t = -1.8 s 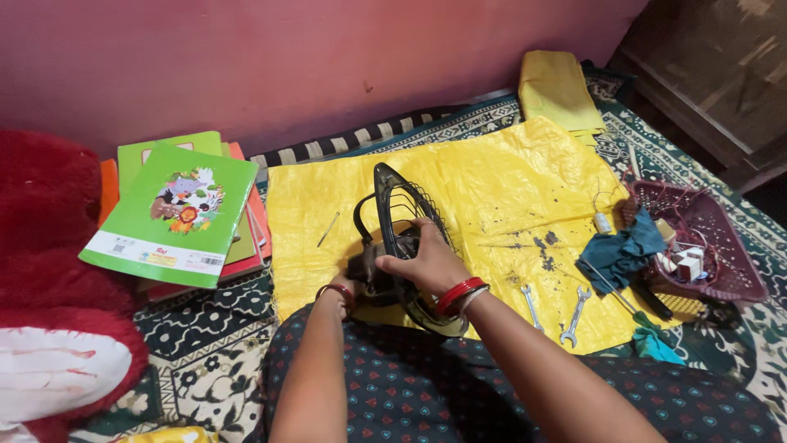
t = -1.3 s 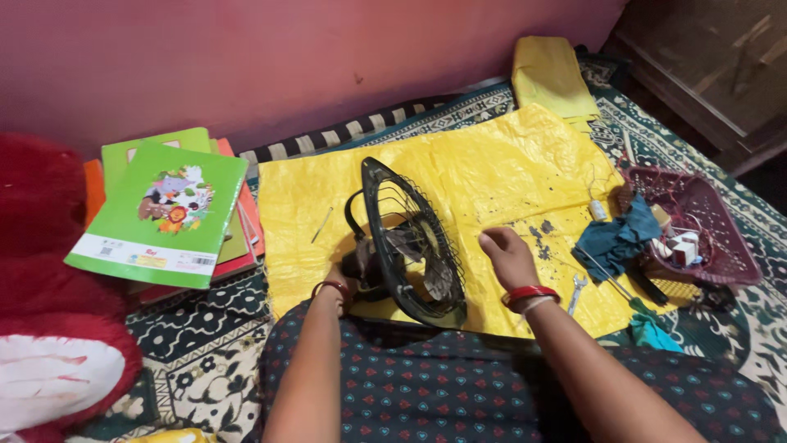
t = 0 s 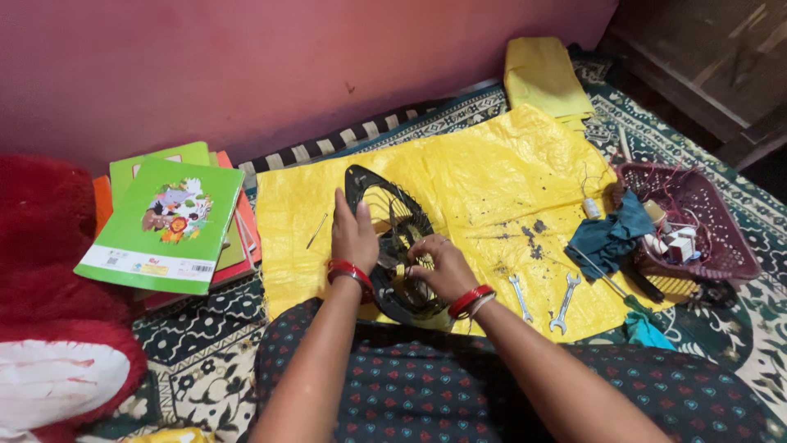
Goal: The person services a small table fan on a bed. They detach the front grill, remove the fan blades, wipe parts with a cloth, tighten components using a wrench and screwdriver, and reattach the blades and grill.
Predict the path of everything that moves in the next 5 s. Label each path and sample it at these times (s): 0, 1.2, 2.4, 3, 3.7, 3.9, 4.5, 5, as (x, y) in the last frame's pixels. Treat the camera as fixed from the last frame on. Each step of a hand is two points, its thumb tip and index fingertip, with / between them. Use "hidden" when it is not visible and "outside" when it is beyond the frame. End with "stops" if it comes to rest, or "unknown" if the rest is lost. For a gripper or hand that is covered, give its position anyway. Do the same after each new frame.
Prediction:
black table fan frame with motor: (389, 249) (383, 279) (390, 275) (388, 271) (385, 270) (390, 270) (393, 261) (393, 248)
round black wire fan grill: (411, 250) (401, 270) (408, 266) (407, 263) (408, 260) (410, 257) (412, 257) (409, 239)
dusty three-blade fan propeller: (398, 256) (386, 269) (394, 266) (393, 266) (391, 264) (394, 266) (399, 261) (388, 257)
left hand: (362, 202)/(339, 188) (335, 264)/(318, 241) (348, 252)/(328, 227) (347, 248)/(328, 227) (343, 250)/(327, 225) (347, 247)/(330, 223) (355, 231)/(338, 205) (363, 212)/(346, 184)
right hand: (412, 273)/(414, 259) (419, 211)/(431, 221) (426, 210)/(434, 222) (419, 214)/(434, 219) (438, 208)/(429, 209) (454, 216)/(456, 209) (433, 247)/(434, 238) (379, 288)/(399, 236)

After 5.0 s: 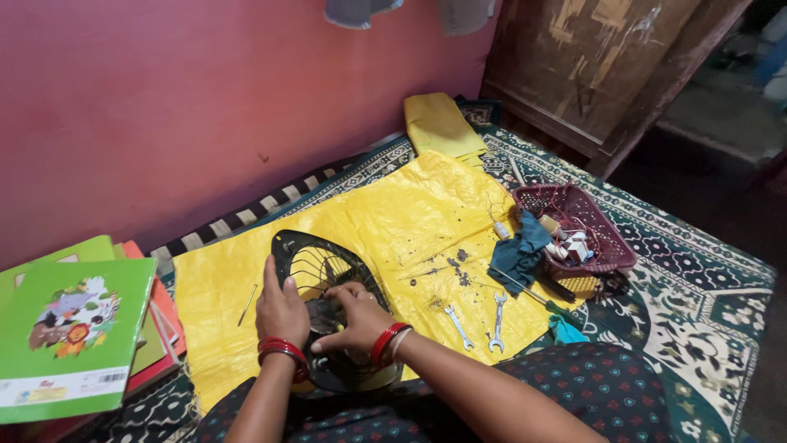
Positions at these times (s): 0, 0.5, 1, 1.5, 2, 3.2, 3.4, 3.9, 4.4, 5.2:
black table fan frame with motor: (327, 308) (328, 314) (328, 315) (330, 313) (331, 315) (316, 338) (315, 342) (316, 340) (319, 338) (337, 330)
round black wire fan grill: (339, 295) (341, 301) (342, 304) (341, 305) (400, 283) (459, 296) stops
dusty three-blade fan propeller: (323, 317) (325, 322) (324, 321) (323, 318) (335, 318) (330, 333) (333, 335) (338, 333) (340, 335) (362, 329)
left hand: (290, 277)/(269, 253) (278, 281)/(271, 263) (268, 282)/(270, 261) (278, 285)/(271, 264) (277, 290)/(261, 269) (273, 338)/(252, 314) (262, 347)/(249, 323) (265, 345)/(252, 321) (267, 348)/(254, 324) (288, 334)/(277, 311)
right hand: (319, 351)/(332, 294) (331, 341)/(333, 300) (332, 345)/(330, 301) (336, 343)/(333, 302) (398, 304)/(405, 274) (346, 329)/(343, 315) (349, 333)/(342, 325) (351, 323)/(348, 320) (354, 324)/(351, 320) (369, 306)/(364, 321)

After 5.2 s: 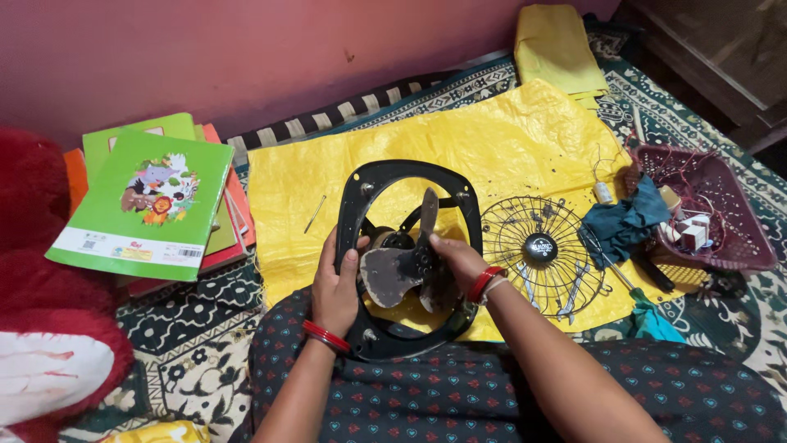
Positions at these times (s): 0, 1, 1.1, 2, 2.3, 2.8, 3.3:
right hand: (432, 238)/(423, 252) (419, 240)/(424, 253) (419, 241)/(427, 254) (420, 244)/(436, 254) (420, 264)/(439, 249) (409, 243)/(453, 237) (415, 257)/(440, 236)

